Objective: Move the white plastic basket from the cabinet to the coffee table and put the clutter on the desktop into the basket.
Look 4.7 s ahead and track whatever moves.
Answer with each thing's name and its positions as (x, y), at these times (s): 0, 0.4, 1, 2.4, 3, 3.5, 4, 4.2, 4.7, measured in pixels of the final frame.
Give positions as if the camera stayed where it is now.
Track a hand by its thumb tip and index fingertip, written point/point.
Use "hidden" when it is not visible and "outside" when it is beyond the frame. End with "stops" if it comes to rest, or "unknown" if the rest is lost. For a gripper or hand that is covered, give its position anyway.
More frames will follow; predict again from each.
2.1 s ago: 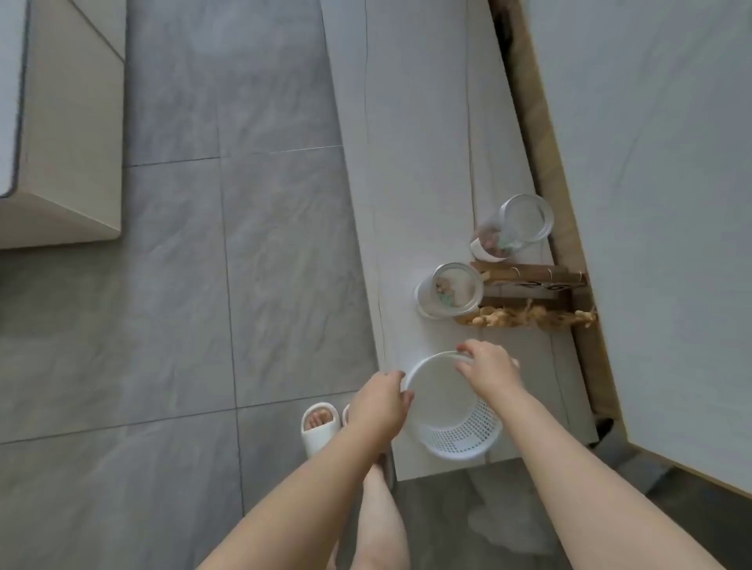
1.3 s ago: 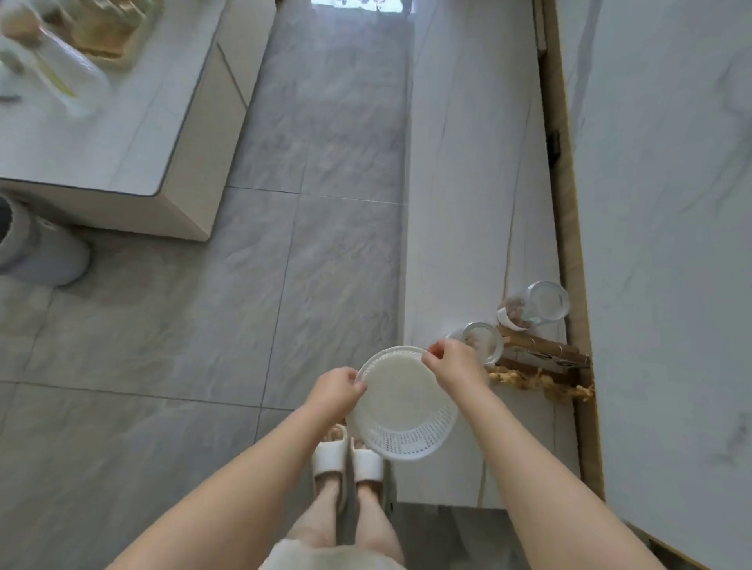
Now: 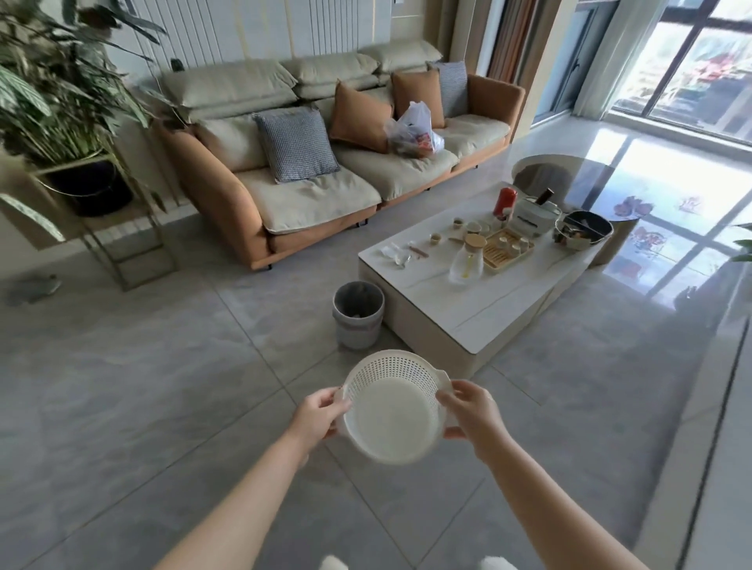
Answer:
white plastic basket: (394, 405) (340, 338) (312, 269) (292, 180) (311, 164) (346, 172) (374, 192) (379, 197) (391, 202)
left hand: (349, 402)/(353, 392) (305, 332)/(307, 322) (278, 267)/(278, 270) (273, 170)/(278, 168) (305, 154)/(308, 155) (342, 164)/(342, 165) (378, 185)/(383, 188) (383, 190)/(391, 190) (393, 198)/(400, 194)
right hand: (436, 393)/(435, 385) (376, 330)/(377, 325) (342, 257)/(340, 252) (313, 181)/(315, 185) (322, 166)/(325, 172) (359, 173)/(363, 177) (387, 196)/(393, 201) (391, 204)/(397, 210) (405, 225)/(408, 231)

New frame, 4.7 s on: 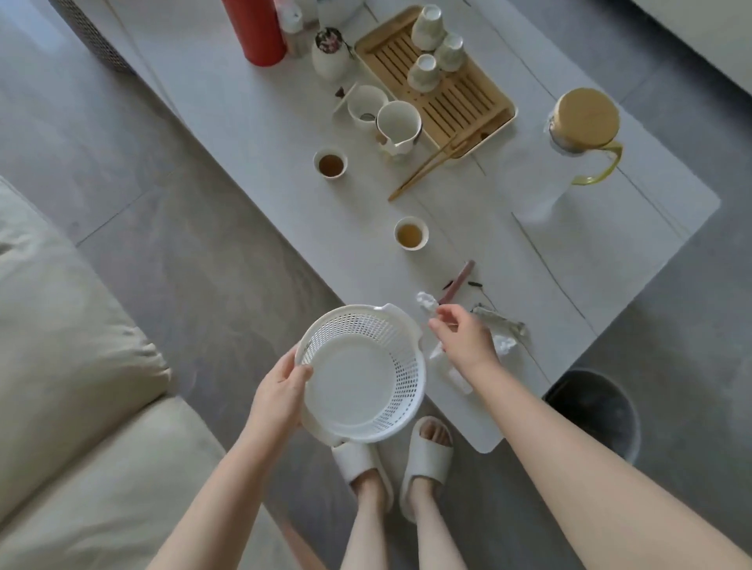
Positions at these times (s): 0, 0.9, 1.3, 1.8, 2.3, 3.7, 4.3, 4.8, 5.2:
white plastic basket: (360, 374) (370, 304) (395, 315) (424, 321) (416, 319) (398, 356) (385, 354) (380, 394) (411, 421)
pink stick packet: (458, 281) (464, 269) (467, 270) (348, 391) stops
small crumpled paper wad: (427, 302) (447, 278) (460, 278) (391, 443) stops
silver printed wrapper: (501, 320) (501, 320) (501, 320) (501, 320) (494, 302) (390, 458) stops
crumpled white tissue scrap: (504, 344) (504, 344) (504, 344) (504, 344) (504, 344) (488, 330) (351, 410) stops
folded white tissue: (449, 368) (449, 368) (449, 368) (449, 368) (449, 368) (449, 368) (453, 344) (512, 353) (520, 338)
left hand: (309, 367)/(322, 340) (324, 308)/(335, 272) (349, 318)/(357, 279) (380, 324)/(393, 285) (372, 322)/(390, 288) (353, 364)/(371, 327) (341, 363)/(358, 329) (335, 410)/(351, 365) (370, 454)/(379, 411)
right hand: (433, 318)/(436, 309) (446, 286)/(453, 283) (453, 286)/(457, 285) (465, 303)/(471, 292) (510, 311)/(503, 302) (494, 336)/(488, 333) (449, 360)/(453, 350) (528, 344)/(522, 341) (524, 332)/(525, 322)

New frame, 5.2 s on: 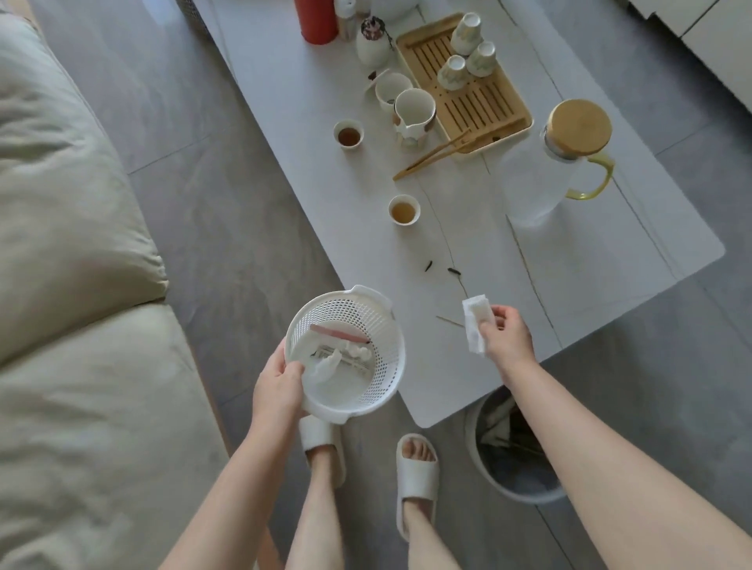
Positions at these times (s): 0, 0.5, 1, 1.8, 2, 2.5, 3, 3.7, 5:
white plastic basket: (345, 354) (378, 325) (377, 320) (313, 332) (299, 361) (334, 361) (328, 352) (316, 324) (346, 388)
folded white tissue: (477, 322) (524, 299) (455, 311) (417, 305) (460, 298) (400, 321) (405, 281) (359, 285) (417, 355)
wooden toothpick: (449, 321) (449, 321) (449, 321) (449, 321) (449, 321) (392, 359) hidden hidden hidden
small dark tea stem: (429, 266) (429, 266) (429, 266) (404, 319) (404, 322) (393, 325) (315, 325) (315, 325) hidden
small dark tea stem: (454, 271) (454, 271) (454, 271) (419, 321) (420, 323) (394, 331) (320, 326) stops
left hand: (301, 372)/(318, 335) (337, 343)/(344, 304) (340, 337)/(345, 303) (275, 349)/(276, 318) (262, 378)/(266, 343) (302, 374)/(300, 348) (297, 370)/(307, 345) (285, 339)/(295, 315) (312, 405)/(323, 381)
right hand: (480, 315)/(486, 308) (540, 302)/(537, 294) (463, 315)/(458, 307) (430, 303)/(418, 298) (475, 301)/(468, 287) (411, 327)/(402, 304) (416, 287)/(413, 269) (372, 291)/(362, 274) (427, 362)/(422, 340)

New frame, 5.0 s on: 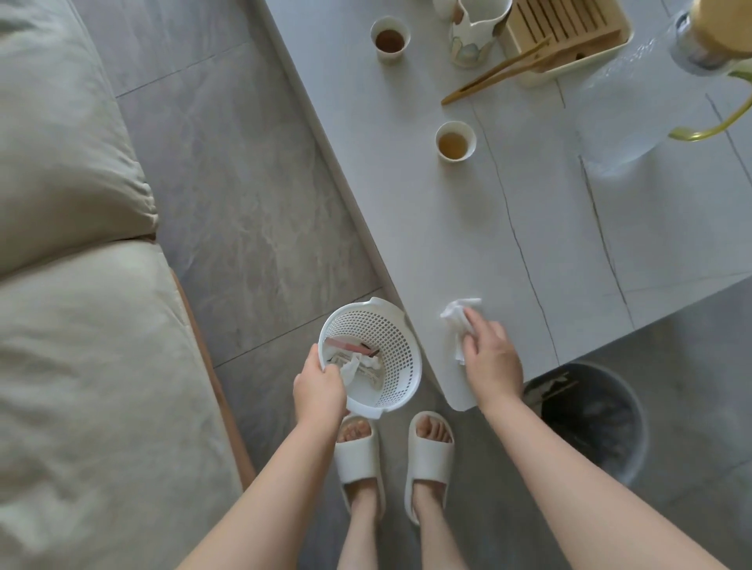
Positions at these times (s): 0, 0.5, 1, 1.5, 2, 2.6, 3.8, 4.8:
white plastic basket: (369, 357) (352, 386) (740, 407) hidden hidden hidden hidden outside
folded white tissue: (459, 323) (746, 320) stops
left hand: (328, 375)/(341, 347) (295, 408)/(322, 358) unknown
right hand: (471, 333)/(465, 306) (398, 381)/(395, 361) outside unknown

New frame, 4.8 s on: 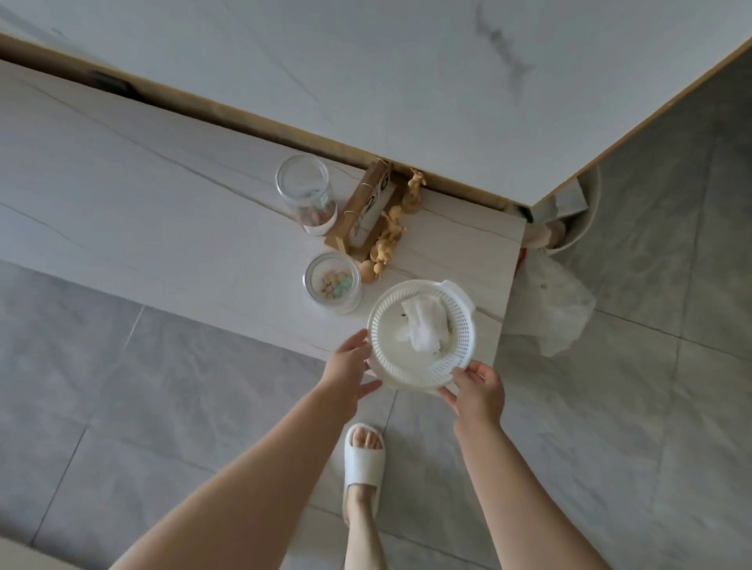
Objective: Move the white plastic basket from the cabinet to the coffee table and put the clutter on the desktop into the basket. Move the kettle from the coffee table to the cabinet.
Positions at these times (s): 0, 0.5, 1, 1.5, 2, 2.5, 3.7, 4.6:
left hand: (370, 350)/(369, 333) (382, 351)/(372, 337) (225, 491)/(227, 459) outside unknown
right hand: (454, 370)/(462, 364) (451, 367)/(457, 362) (288, 460)/(287, 443) outside unknown

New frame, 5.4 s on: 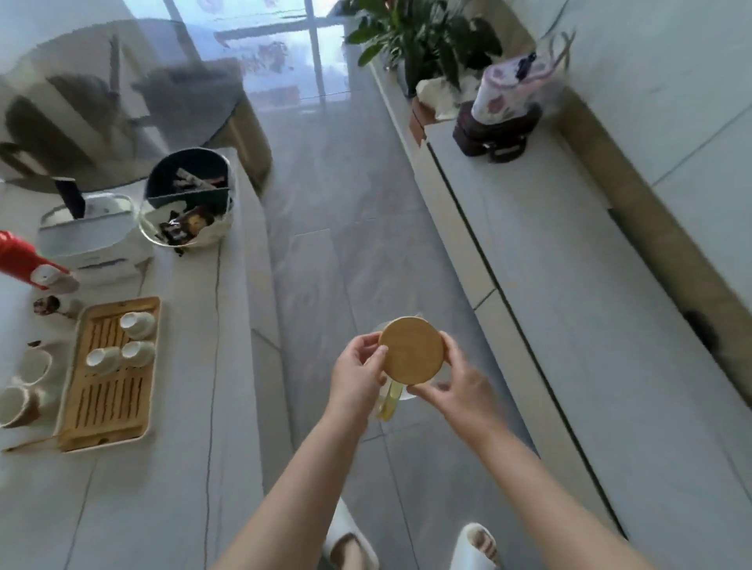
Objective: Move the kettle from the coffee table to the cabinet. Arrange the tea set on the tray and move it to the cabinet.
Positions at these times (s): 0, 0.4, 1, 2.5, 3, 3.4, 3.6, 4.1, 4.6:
glass kettle with wooden lid: (409, 357) (606, 435) outside outside outside outside hidden hidden hidden
left hand: (383, 347)/(389, 338) (604, 421)/(606, 410) outside outside outside (520, 503)/(507, 503) (414, 480)/(409, 481) (228, 489)/(237, 491) (163, 473)/(180, 472)
right hand: (405, 386)/(435, 329) (626, 467)/(657, 416) outside outside outside (564, 509)/(559, 488) (450, 472)/(452, 458) (247, 451)/(255, 436) (180, 421)/(193, 414)

